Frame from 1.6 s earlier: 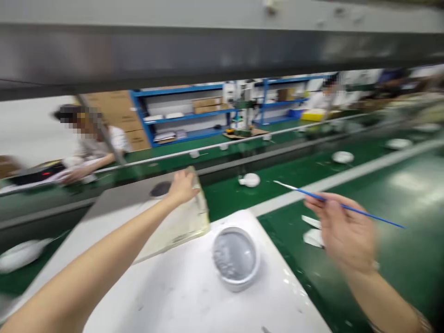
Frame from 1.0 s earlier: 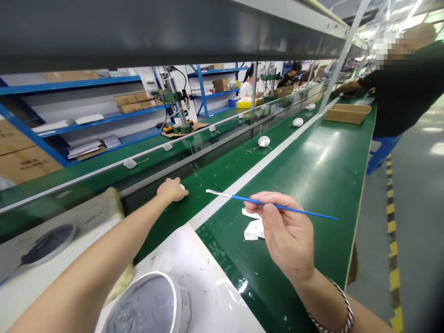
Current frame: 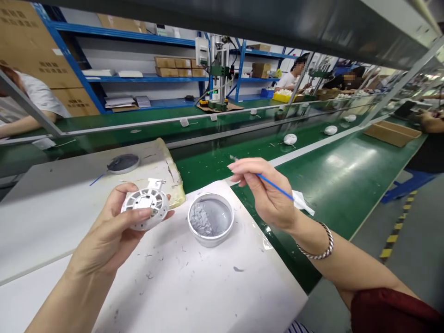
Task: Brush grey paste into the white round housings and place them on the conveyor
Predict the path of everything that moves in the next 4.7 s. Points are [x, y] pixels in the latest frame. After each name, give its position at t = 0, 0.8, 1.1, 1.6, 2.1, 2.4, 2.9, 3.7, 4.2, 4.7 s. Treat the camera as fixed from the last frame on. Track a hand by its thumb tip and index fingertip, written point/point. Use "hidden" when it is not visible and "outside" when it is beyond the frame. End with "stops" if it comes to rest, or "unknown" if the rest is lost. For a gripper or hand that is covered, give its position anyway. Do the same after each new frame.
thin blue paintbrush: [264, 179] [161, 200] [186, 207] [255, 186] [240, 196] [234, 198] [232, 188] [231, 188] [238, 192] [208, 150]
white round housing: [145, 207] hidden hidden [124, 221] [155, 208] [155, 207] [153, 206] [146, 212] [149, 212] [139, 226]
left hand: [155, 209]/[137, 192] [153, 213]/[168, 204] [152, 210]/[156, 200] [130, 192]/[140, 191] [132, 193]/[137, 190] [133, 193]/[138, 190] [131, 193]/[136, 189] [129, 195]/[134, 188] [132, 195]/[136, 189] [146, 199]/[155, 195]
right hand: [248, 177]/[233, 174] [161, 236]/[167, 229] [153, 214]/[164, 209] [238, 186]/[223, 183] [232, 202]/[229, 201] [224, 203]/[222, 202] [236, 181]/[236, 185] [236, 183]/[239, 183] [242, 187]/[245, 192] [222, 140]/[228, 149]

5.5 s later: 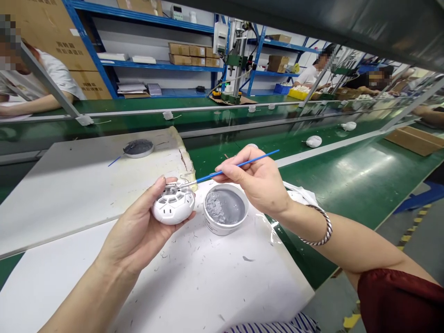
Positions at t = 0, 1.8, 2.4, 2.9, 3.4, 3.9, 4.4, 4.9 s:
thin blue paintbrush: [228, 170] [324, 169] [313, 173] [277, 186] [259, 193] [256, 193] [249, 179] [247, 159]
white round housing: [297, 142] [297, 142] [250, 139] hidden hidden hidden hidden hidden
right hand: [223, 165]/[231, 167] [319, 168]/[328, 170] [308, 172]/[317, 172] [270, 187]/[275, 183] [247, 195]/[247, 192] [246, 197]/[247, 194] [259, 171]/[258, 176] [260, 150]/[263, 157]

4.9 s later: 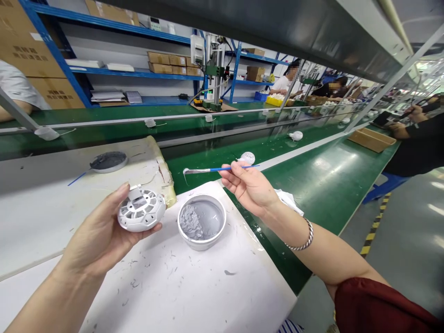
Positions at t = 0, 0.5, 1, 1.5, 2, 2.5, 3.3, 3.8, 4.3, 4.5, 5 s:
thin blue paintbrush: [219, 169] [190, 169] [206, 185] [243, 182] [287, 183] [275, 177] [261, 180] [269, 177] [236, 194] [231, 200] [225, 201]
white round housing: [142, 210] [127, 220] [135, 220] [133, 216] hidden hidden hidden hidden hidden hidden hidden
white round housing: [247, 159] [247, 159] [247, 159] [247, 159] [247, 159] [247, 159] [211, 169] [206, 148] hidden hidden [147, 206]
left hand: [133, 188]/[144, 183] [140, 189]/[154, 186] [155, 207]/[159, 198] [154, 211]/[156, 197] unknown
right hand: [230, 161]/[235, 166] [197, 157]/[205, 162] [195, 188]/[202, 186] [229, 188]/[237, 184] [274, 181]/[284, 179] [273, 176]/[278, 176] [265, 177]/[269, 179] [269, 175]/[272, 177] [228, 198]/[229, 196] [220, 205]/[221, 202] [218, 204]/[223, 201]

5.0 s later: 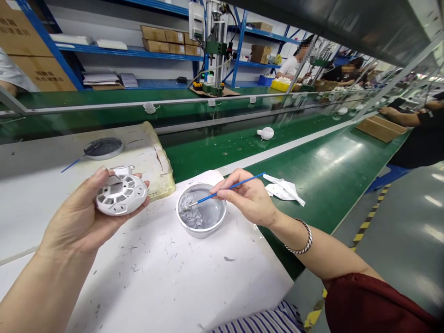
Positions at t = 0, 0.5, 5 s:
thin blue paintbrush: [225, 190] [223, 177] hidden
left hand: [113, 171]/[117, 166] [114, 173]/[126, 168] [112, 186]/[111, 173]
right hand: [218, 193]/[223, 190] [230, 170]/[232, 174] unknown

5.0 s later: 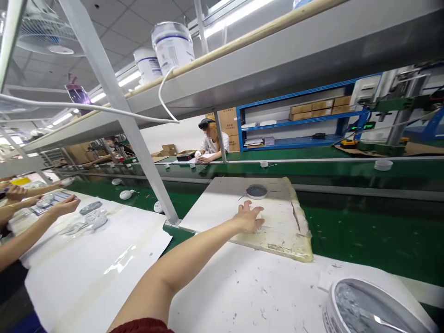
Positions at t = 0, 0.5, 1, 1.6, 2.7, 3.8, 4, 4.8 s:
thin blue paintbrush: hidden hidden outside outside outside outside outside [404, 323]
white round housing: hidden [249, 204] [270, 218] [288, 237] [292, 254] [300, 263] [301, 264] [330, 315]
left hand: [264, 222]/[263, 211] [255, 196]/[256, 194] [276, 222]/[273, 209] [296, 243]/[289, 223] [291, 229]/[298, 231] [301, 235]/[307, 242] [302, 235]/[309, 240] [333, 273]/[344, 284]

